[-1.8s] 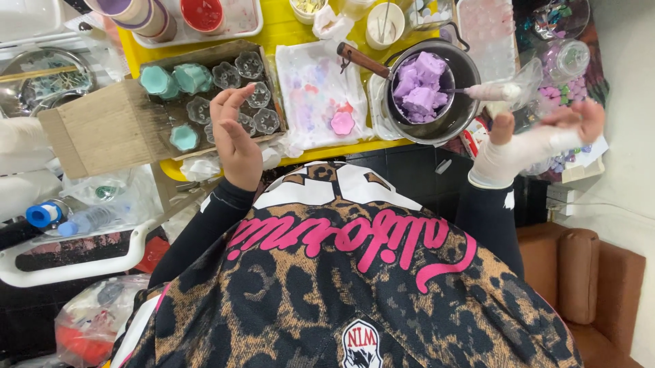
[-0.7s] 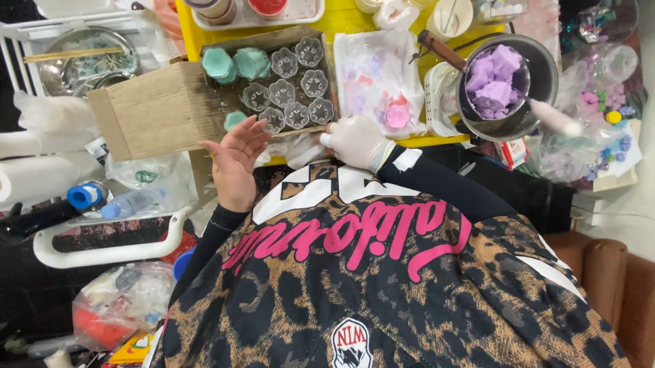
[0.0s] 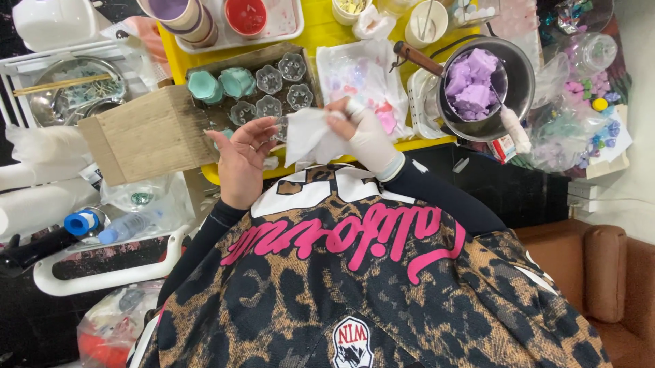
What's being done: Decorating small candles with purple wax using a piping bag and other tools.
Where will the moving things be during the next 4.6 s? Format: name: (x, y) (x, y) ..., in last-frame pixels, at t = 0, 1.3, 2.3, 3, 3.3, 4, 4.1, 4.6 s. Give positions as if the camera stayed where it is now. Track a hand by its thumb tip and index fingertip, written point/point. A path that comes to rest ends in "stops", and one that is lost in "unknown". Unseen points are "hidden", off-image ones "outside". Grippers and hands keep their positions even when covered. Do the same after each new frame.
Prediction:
white tissue: (310, 137) (327, 154) (314, 161) (311, 159) (275, 155) (232, 145) (237, 155) (237, 155)
left hand: (208, 133)/(267, 121) (274, 123)/(342, 156) (310, 129)/(311, 120) (299, 168)/(277, 158) (228, 146)/(232, 152) (231, 156)/(225, 159) (234, 155)/(227, 157) (279, 110)/(275, 103)
right hand: (329, 121)/(332, 119) (329, 148)/(316, 144) (311, 161)/(310, 157) (307, 156)/(309, 159) (292, 153)/(279, 147) (267, 151)/(256, 144) (292, 154)/(286, 145) (396, 163)/(438, 129)

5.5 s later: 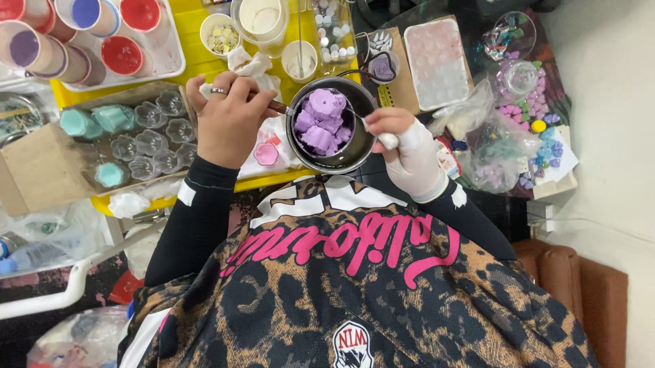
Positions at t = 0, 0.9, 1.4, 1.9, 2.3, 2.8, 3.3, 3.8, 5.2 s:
stirring tool with pale pink wrapped handle: (379, 134) (367, 150) (362, 140) (354, 156) (356, 142) (350, 134) (357, 163) (381, 147) (387, 121)
clear flower-shaped candle mold: (266, 156) (266, 156) (266, 156) (266, 156) (266, 156) (266, 156) (266, 156) (266, 156) (254, 152)
left hand: (267, 108)/(271, 97) (271, 107)/(274, 101) (260, 109)/(265, 104) (254, 109)/(260, 104) (258, 113)/(263, 105) (262, 110)/(267, 103) (262, 107)/(270, 101) (265, 108)/(272, 91) (265, 158)/(247, 137)
right hand: (377, 139)/(376, 127) (362, 148)/(359, 145) (351, 138)/(353, 135) (344, 154)/(345, 150) (344, 145)/(352, 138) (341, 136)/(346, 132) (354, 171)/(363, 162) (377, 158)/(387, 144) (404, 116)/(419, 114)

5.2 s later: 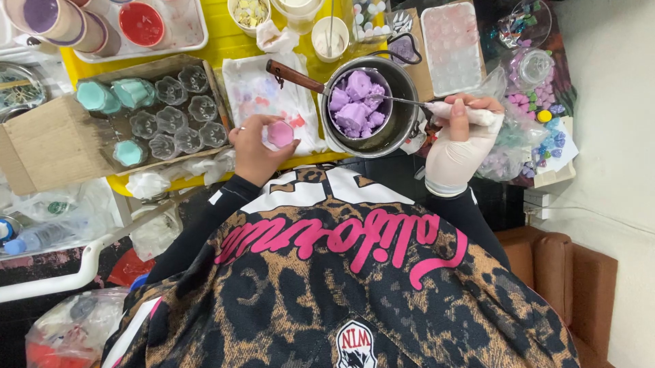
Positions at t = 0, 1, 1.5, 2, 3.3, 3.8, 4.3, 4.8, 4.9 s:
stirring tool with pale pink wrapped handle: (452, 111) (400, 111) (404, 109) (406, 89) stops
small pink flower-shaped candle: (279, 134) (268, 148) (267, 148) (264, 145) (250, 144) (263, 126) (309, 131) stops
clear flower-shaped candle mold: (278, 136) (268, 150) (267, 150) (264, 147) (251, 147) (263, 129) (309, 133) stops
thin metal pick with ball end: (332, 26) (332, 26) (332, 26) (332, 26) (340, 8) (361, 37) (398, 89) (363, 130) (361, 130)
left hand: (296, 144)/(278, 121) (292, 153)/(275, 137) (290, 153)/(273, 136) (288, 148)/(273, 132) (276, 144)/(257, 132) (289, 131)/(273, 113) (326, 142)/(318, 119) stops
right hand: (459, 105)/(474, 103) (396, 109)/(409, 103) (399, 113)/(413, 108) (468, 105)/(487, 96) outside outside (491, 53)/(417, 116) (425, 117)/(388, 148) (418, 116)/(385, 146)

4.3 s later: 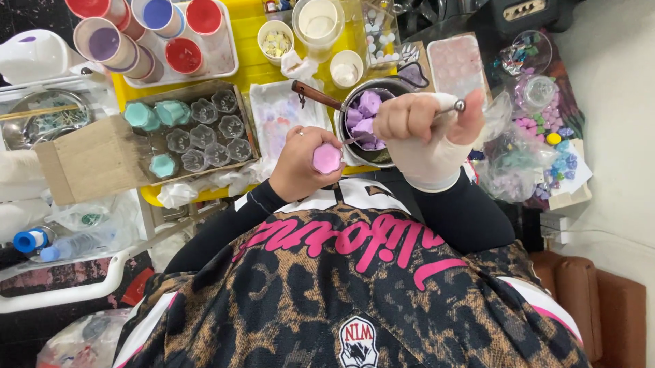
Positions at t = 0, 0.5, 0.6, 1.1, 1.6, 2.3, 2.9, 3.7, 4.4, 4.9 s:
small pink flower-shaped candle: (326, 158) (325, 163) (325, 162) (321, 164) (321, 164) (320, 160) (347, 144) (391, 113) (380, 121) (387, 127)
clear flower-shaped candle mold: (326, 160) (324, 165) (324, 164) (320, 166) (320, 166) (318, 163) (339, 149) (340, 140) hidden hidden
thin metal pick with ball end: (409, 121) (378, 156) (376, 156) (356, 160) (365, 156) (370, 144) (413, 124) (458, 108) (426, 133) (429, 135)
left hand: (342, 169)/(335, 148) (340, 171)/(333, 150) (339, 172)/(332, 151) (342, 176)/(329, 151) (337, 172)/(328, 149) (339, 167)/(324, 145) (358, 164)/(337, 129) (353, 160)/(337, 124) (346, 123)/(371, 97) (371, 107)/(385, 109)
right hand: (492, 90)/(427, 144) (436, 145)/(402, 173) (430, 144)/(399, 171) (384, 158)/(377, 176) (405, 146)/(386, 170) (434, 123)/(398, 158) (454, 113)/(431, 123) (515, 101)/(484, 110) (448, 138)/(433, 142) (450, 140)/(432, 143)

